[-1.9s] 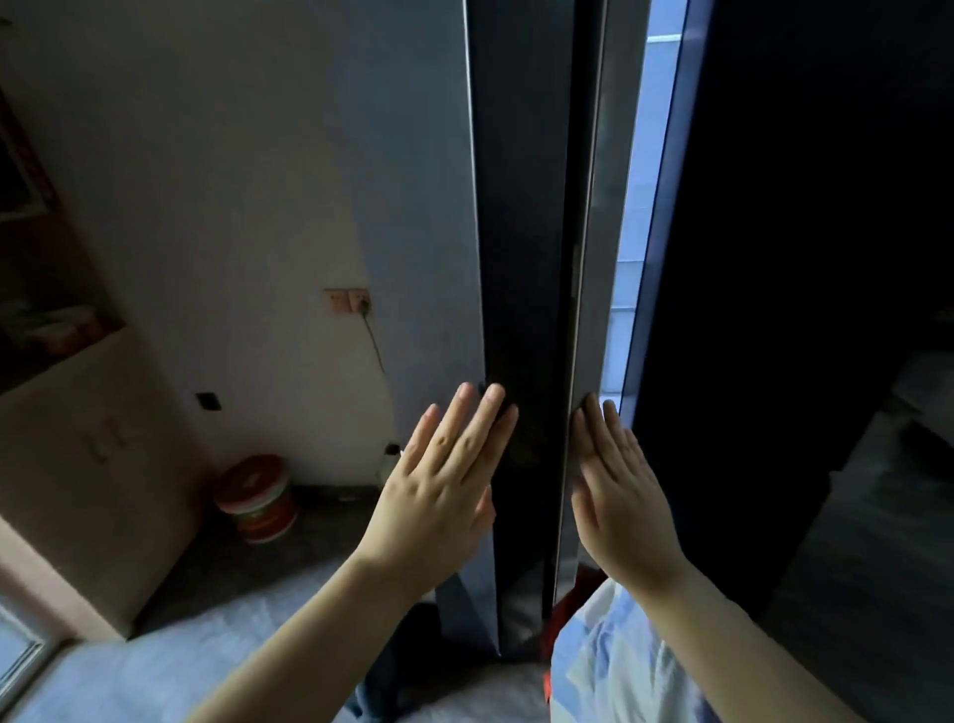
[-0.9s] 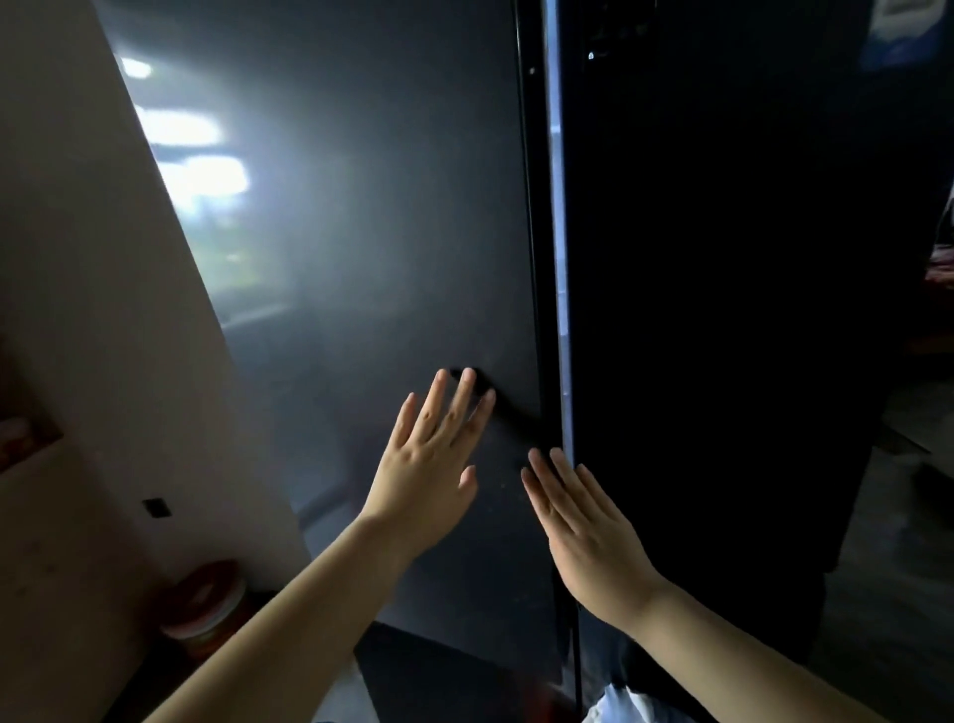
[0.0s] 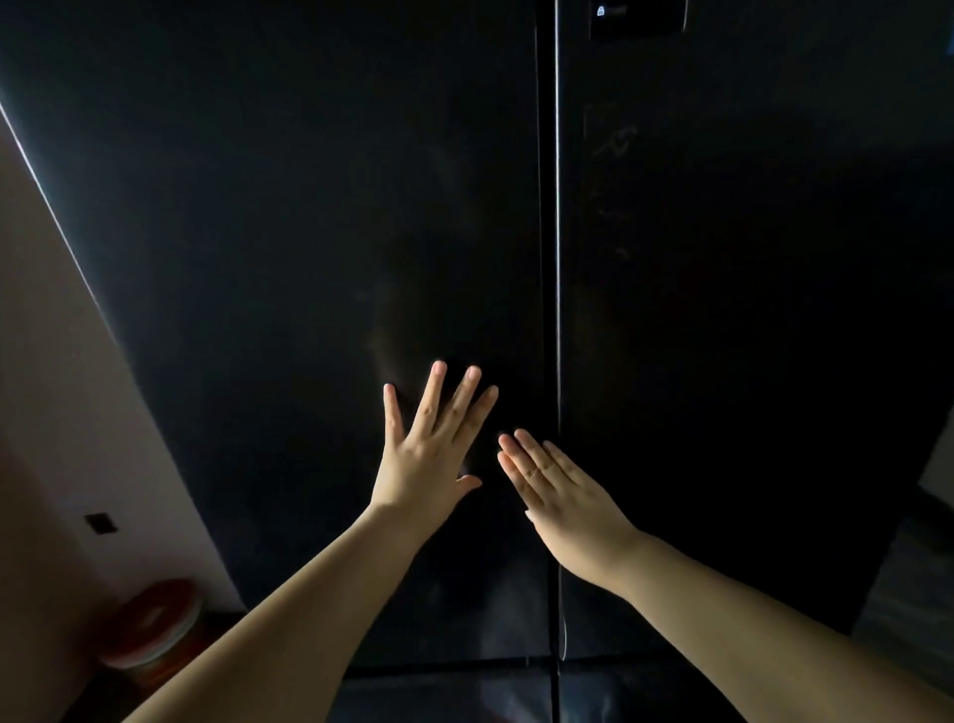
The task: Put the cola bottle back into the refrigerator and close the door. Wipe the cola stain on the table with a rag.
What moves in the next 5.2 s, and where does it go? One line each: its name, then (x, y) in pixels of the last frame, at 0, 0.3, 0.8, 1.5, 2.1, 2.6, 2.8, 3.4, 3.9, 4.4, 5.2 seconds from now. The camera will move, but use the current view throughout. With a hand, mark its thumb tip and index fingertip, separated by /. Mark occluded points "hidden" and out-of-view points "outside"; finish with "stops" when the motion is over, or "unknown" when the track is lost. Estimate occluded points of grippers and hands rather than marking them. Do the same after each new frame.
dark glossy refrigerator door: (343, 313) (321, 339) (321, 339) hidden hidden hidden hidden hidden hidden hidden hidden
left hand: (474, 484)/(476, 385) (468, 475)/(476, 381) (121, 606)/(123, 541) unknown
right hand: (531, 506)/(512, 446) (527, 541)/(514, 460) (244, 564)/(247, 496) unknown

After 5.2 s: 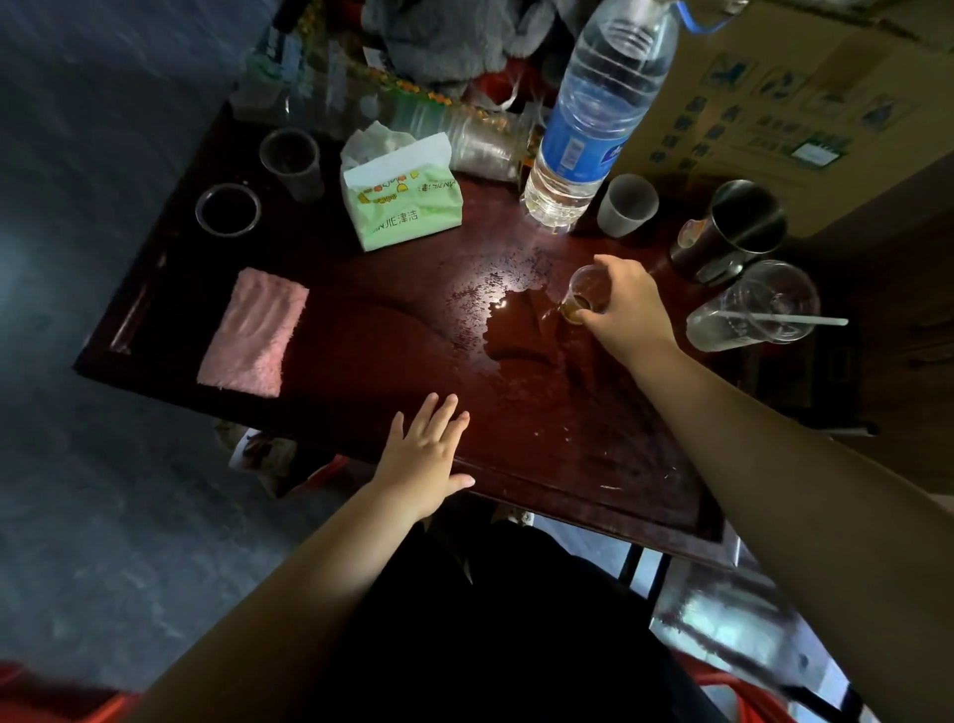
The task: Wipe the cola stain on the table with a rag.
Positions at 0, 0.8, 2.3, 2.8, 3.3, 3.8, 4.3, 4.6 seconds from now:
small clear plastic cup with amber drink: (586, 295) (707, 391) (710, 404) stops
folded pink rag: (255, 332) (255, 332) (255, 326) (282, 327) (421, 342) (462, 327) (488, 310) (489, 310)
left hand: (473, 471)/(464, 405) (474, 472)/(464, 405) (304, 370)/(281, 297) (302, 352)/(305, 294) (442, 359)/(446, 313) (481, 332)/(481, 286) (508, 316)/(514, 272) (506, 332)/(509, 284)
right hand: (576, 307)/(598, 254) (695, 409)/(730, 358) (426, 465)/(452, 423) (427, 466)/(450, 420) (561, 446)/(604, 417) (574, 451)/(605, 412) stops

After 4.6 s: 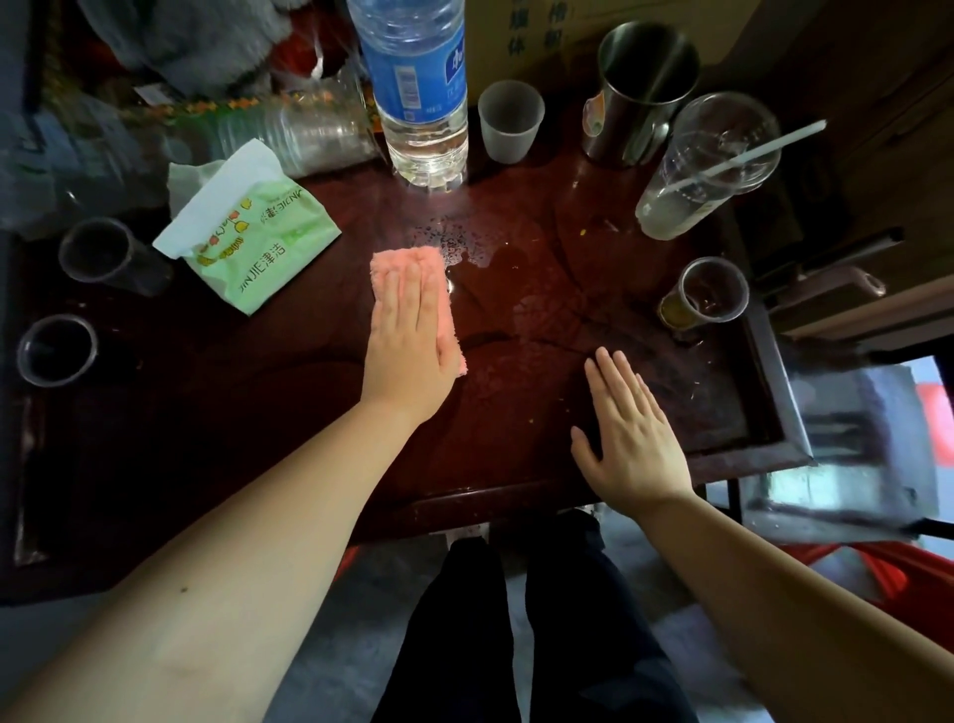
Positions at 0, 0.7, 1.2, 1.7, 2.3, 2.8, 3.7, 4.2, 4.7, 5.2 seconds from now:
folded pink rag: (416, 312) (427, 316) (446, 284) (451, 339) (483, 258) (489, 353) (553, 284) (500, 345) (572, 234) (424, 323)
left hand: (443, 328)/(423, 272) (456, 337)/(433, 278) (474, 315)/(456, 246) (479, 366)/(456, 300) (515, 294)/(496, 221) (502, 395)/(507, 327) (529, 328)/(572, 284) (506, 382)/(514, 323) (578, 274)/(602, 221) (445, 350)/(434, 291)

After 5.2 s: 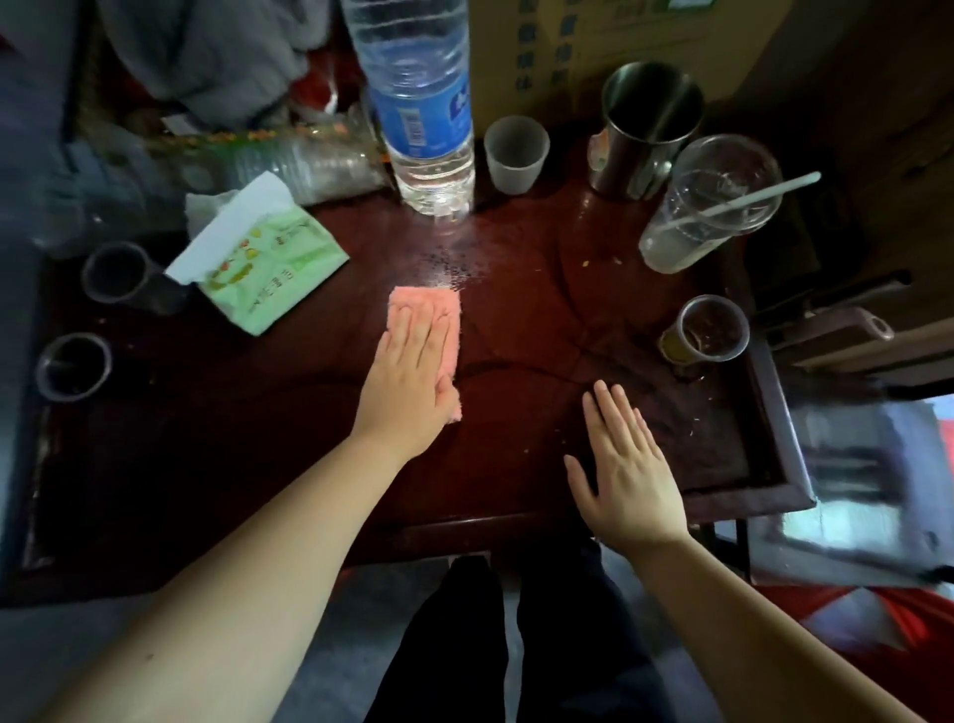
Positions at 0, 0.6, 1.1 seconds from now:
folded pink rag: (423, 352) (331, 432) (186, 471)
left hand: (443, 377)/(437, 318) (356, 474)/(344, 416) (209, 500)/(200, 434)
right hand: (568, 452)/(590, 395) (491, 486)/(518, 414) (377, 494)/(394, 419)

